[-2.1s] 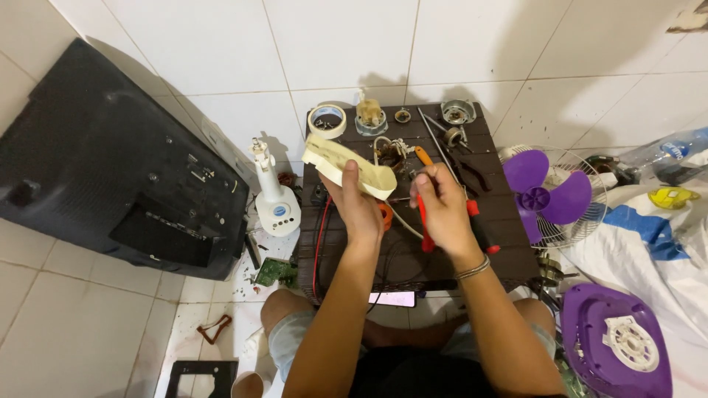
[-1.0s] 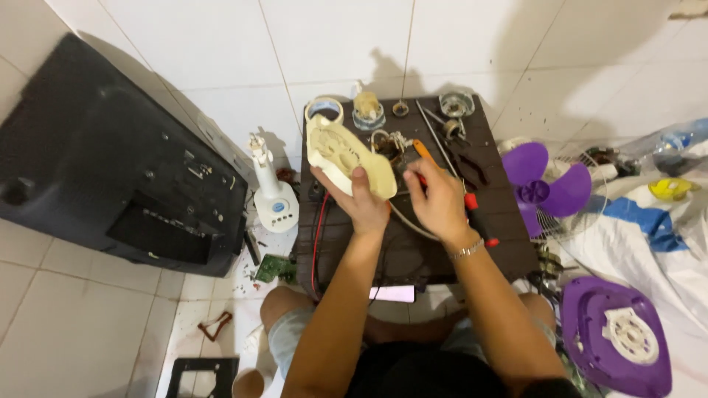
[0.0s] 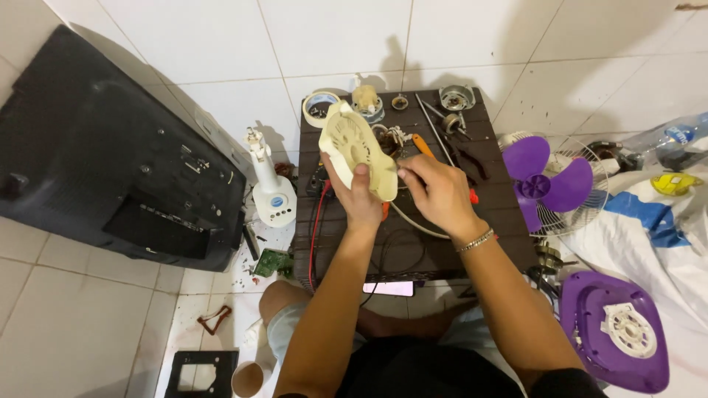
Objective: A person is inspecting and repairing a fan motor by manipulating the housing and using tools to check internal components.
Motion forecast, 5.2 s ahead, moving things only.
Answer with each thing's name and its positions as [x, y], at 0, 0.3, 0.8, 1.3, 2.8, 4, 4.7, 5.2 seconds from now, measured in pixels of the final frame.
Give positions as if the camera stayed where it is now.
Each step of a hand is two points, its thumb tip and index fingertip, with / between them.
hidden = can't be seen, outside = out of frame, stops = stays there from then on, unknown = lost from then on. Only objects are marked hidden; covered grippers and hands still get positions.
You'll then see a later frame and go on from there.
cream plastic fan motor cover: [357, 151] [353, 156] [351, 170] [352, 167] [346, 160] [361, 150] [369, 149] [370, 151]
red utility knife: [438, 182] [443, 185] [435, 186] [425, 174] [423, 179] [439, 197] [457, 200] [435, 206]
left hand: [371, 164]/[334, 138] [354, 168]/[334, 141] [325, 163]/[337, 147] [324, 163]/[333, 149] [320, 155]/[330, 140] [372, 164]/[347, 134] [376, 171]/[360, 132] [381, 172]/[365, 142]
right hand: [403, 170]/[398, 171] [417, 173]/[414, 165] [420, 170]/[418, 166] [407, 159]/[409, 157] [396, 171]/[395, 166] [412, 187]/[403, 186] [412, 188]/[409, 190] [409, 197]/[406, 190]

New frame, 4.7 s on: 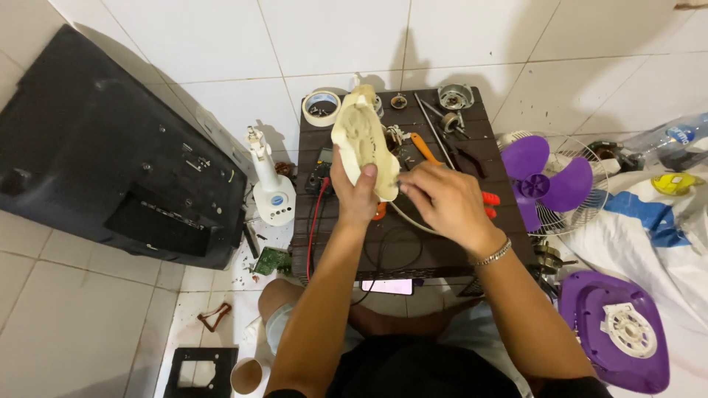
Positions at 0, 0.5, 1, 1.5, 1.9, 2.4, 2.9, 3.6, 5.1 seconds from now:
cream plastic fan motor cover: [364, 146] [365, 148] [359, 148] [354, 149] [356, 155] [383, 164] [358, 158] [372, 143] [390, 136]
red utility knife: [451, 197] [429, 203] [426, 205] [434, 187] [436, 163] [425, 219] [430, 234] [418, 226] [408, 204]
left hand: [371, 168]/[356, 130] [376, 169]/[360, 139] [361, 165]/[348, 137] [354, 166]/[347, 142] [361, 176]/[345, 144] [414, 196]/[369, 132] [385, 188]/[335, 128] [402, 160]/[348, 118] unknown
right hand: [406, 185]/[404, 187] [404, 194]/[400, 187] [406, 193]/[403, 187] [417, 173]/[417, 165] [422, 151]/[418, 145] [398, 167]/[402, 176] [403, 188]/[408, 200] [398, 171]/[396, 188] [413, 150]/[412, 154]

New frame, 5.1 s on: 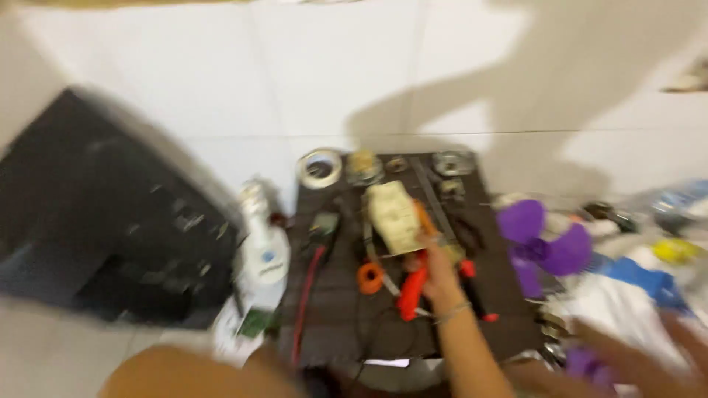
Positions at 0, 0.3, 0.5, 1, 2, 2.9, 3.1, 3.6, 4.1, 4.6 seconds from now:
cream plastic fan motor cover: [395, 217] [401, 214] [404, 206] [362, 208] [383, 255] [390, 247] [388, 247] [389, 250] [390, 261] [392, 269]
red utility knife: [413, 290] [419, 288] [419, 284] [419, 274] [410, 245] [412, 257] [417, 258] [427, 248] [414, 248] [408, 250]
right hand: [418, 233]/[417, 236] [426, 231]/[422, 238] [428, 232]/[422, 243] [412, 229]/[421, 215] [394, 242]/[404, 232] [393, 248]/[398, 241] [402, 249]/[408, 242] [414, 236]/[421, 232] [399, 241]/[404, 239] [392, 243]/[399, 239]

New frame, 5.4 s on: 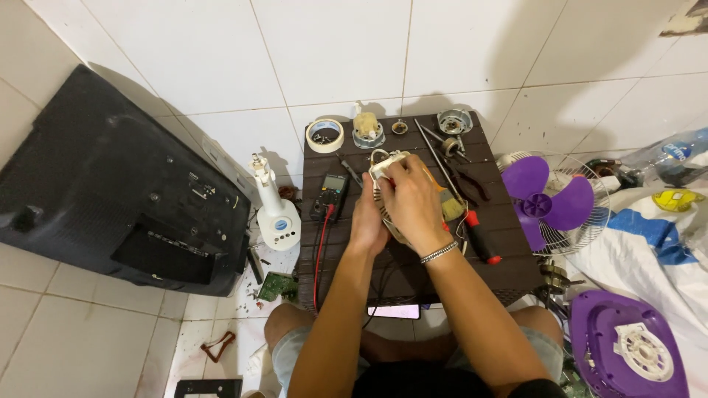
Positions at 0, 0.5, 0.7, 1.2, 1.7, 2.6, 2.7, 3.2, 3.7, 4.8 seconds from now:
cream plastic fan motor cover: [386, 199] [385, 203] [385, 204] [385, 206] [372, 192] [391, 194] [389, 201] [392, 201] [386, 204] [397, 160]
red utility knife: [426, 206] [429, 204] [430, 206] [432, 210] [441, 213] [427, 221] stops
orange-handled paintbrush: [445, 197] [445, 197] [445, 197] [445, 197] [445, 197] [427, 158] [408, 163] [405, 162] [398, 183] [442, 171]
left hand: [366, 170]/[393, 181] [367, 172]/[389, 185] [367, 174]/[390, 185] [366, 175]/[387, 183] [338, 174]/[359, 172] [353, 176]/[378, 180] [373, 169]/[389, 174] [371, 174]/[381, 180] [363, 170]/[375, 178] [413, 195]/[415, 190]
right hand: [382, 184]/[388, 178] [384, 181]/[391, 179] [383, 183]/[390, 181] [386, 185]/[391, 183] [435, 174]/[443, 173] [413, 157]/[417, 150] [391, 163]/[394, 159] [393, 158]/[399, 151] [379, 182]/[386, 168] [424, 163]/[426, 164]

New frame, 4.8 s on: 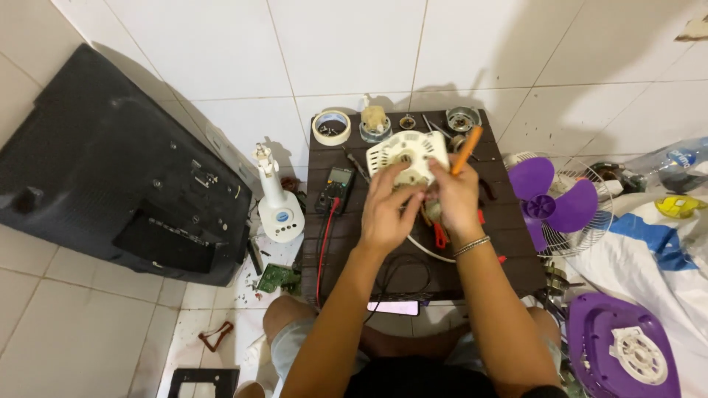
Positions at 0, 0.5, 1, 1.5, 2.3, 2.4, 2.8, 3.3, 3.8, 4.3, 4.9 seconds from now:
cream plastic fan motor cover: [407, 157] [393, 176] [387, 163] [381, 150] [359, 180] [357, 180] [383, 192] [338, 195] [280, 203] [352, 117] [368, 129]
orange-handled paintbrush: [456, 168] [487, 170] [406, 197] [395, 181] [442, 178] [419, 150] stops
crumpled white tissue: [408, 154] [408, 154] [408, 154] [408, 154] [408, 154] [408, 154] [408, 154] [408, 154] [408, 154] [389, 126] [369, 94]
left hand: [422, 192]/[424, 187] [367, 170]/[370, 168] [359, 154]/[371, 159] [373, 159]/[375, 159] [345, 183]/[340, 172] [336, 184]/[337, 176] [319, 186]/[362, 175] [334, 211]/[336, 189] [264, 211]/[275, 197] [324, 108]/[347, 105] [344, 125]/[366, 118]
right hand: [434, 161]/[435, 161] [513, 152]/[477, 136] [381, 190]/[380, 182] [381, 167]/[381, 159] [434, 187]/[450, 175] [443, 182]/[444, 183] [406, 190]/[407, 183] [433, 180]/[424, 200] [460, 134]/[456, 126] [407, 138]/[388, 126] [380, 109]/[375, 100]

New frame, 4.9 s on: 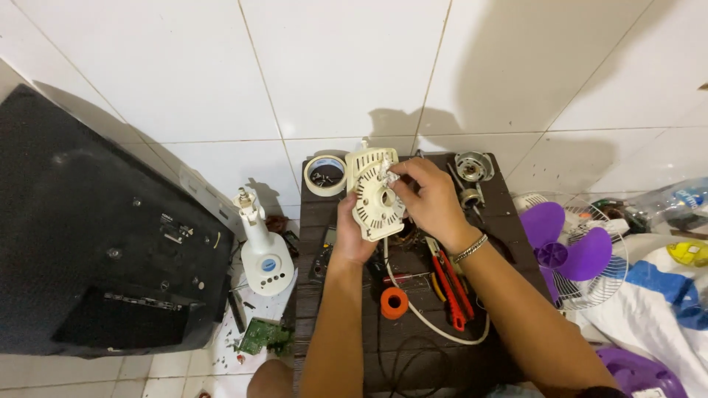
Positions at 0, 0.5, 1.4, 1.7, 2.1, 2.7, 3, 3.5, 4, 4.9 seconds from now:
cream plastic fan motor cover: [376, 193] [374, 193] [368, 186] [375, 186] [382, 186] [395, 196] [412, 201] [410, 203] [408, 201] [386, 187]
crumpled white tissue: [388, 172] [391, 185] [374, 213] [385, 199] [398, 181] [412, 177] [414, 156] [405, 165] [424, 177] [435, 222]
left hand: [347, 190]/[373, 178] [350, 186]/[380, 178] [336, 185]/[366, 173] [378, 191]/[371, 167] [404, 210]/[374, 167] [419, 221]/[394, 172] [426, 228]/[411, 181] [427, 229]/[410, 182] [414, 229]/[391, 176] [409, 206]/[362, 164]
right hand: [397, 181]/[391, 171] [404, 188]/[399, 185] [379, 212]/[380, 197] [396, 193]/[392, 188] [399, 176]/[397, 171] [414, 180]/[410, 175] [418, 163]/[415, 156] [410, 166]/[412, 159] [423, 185]/[426, 166] [447, 227]/[448, 207]

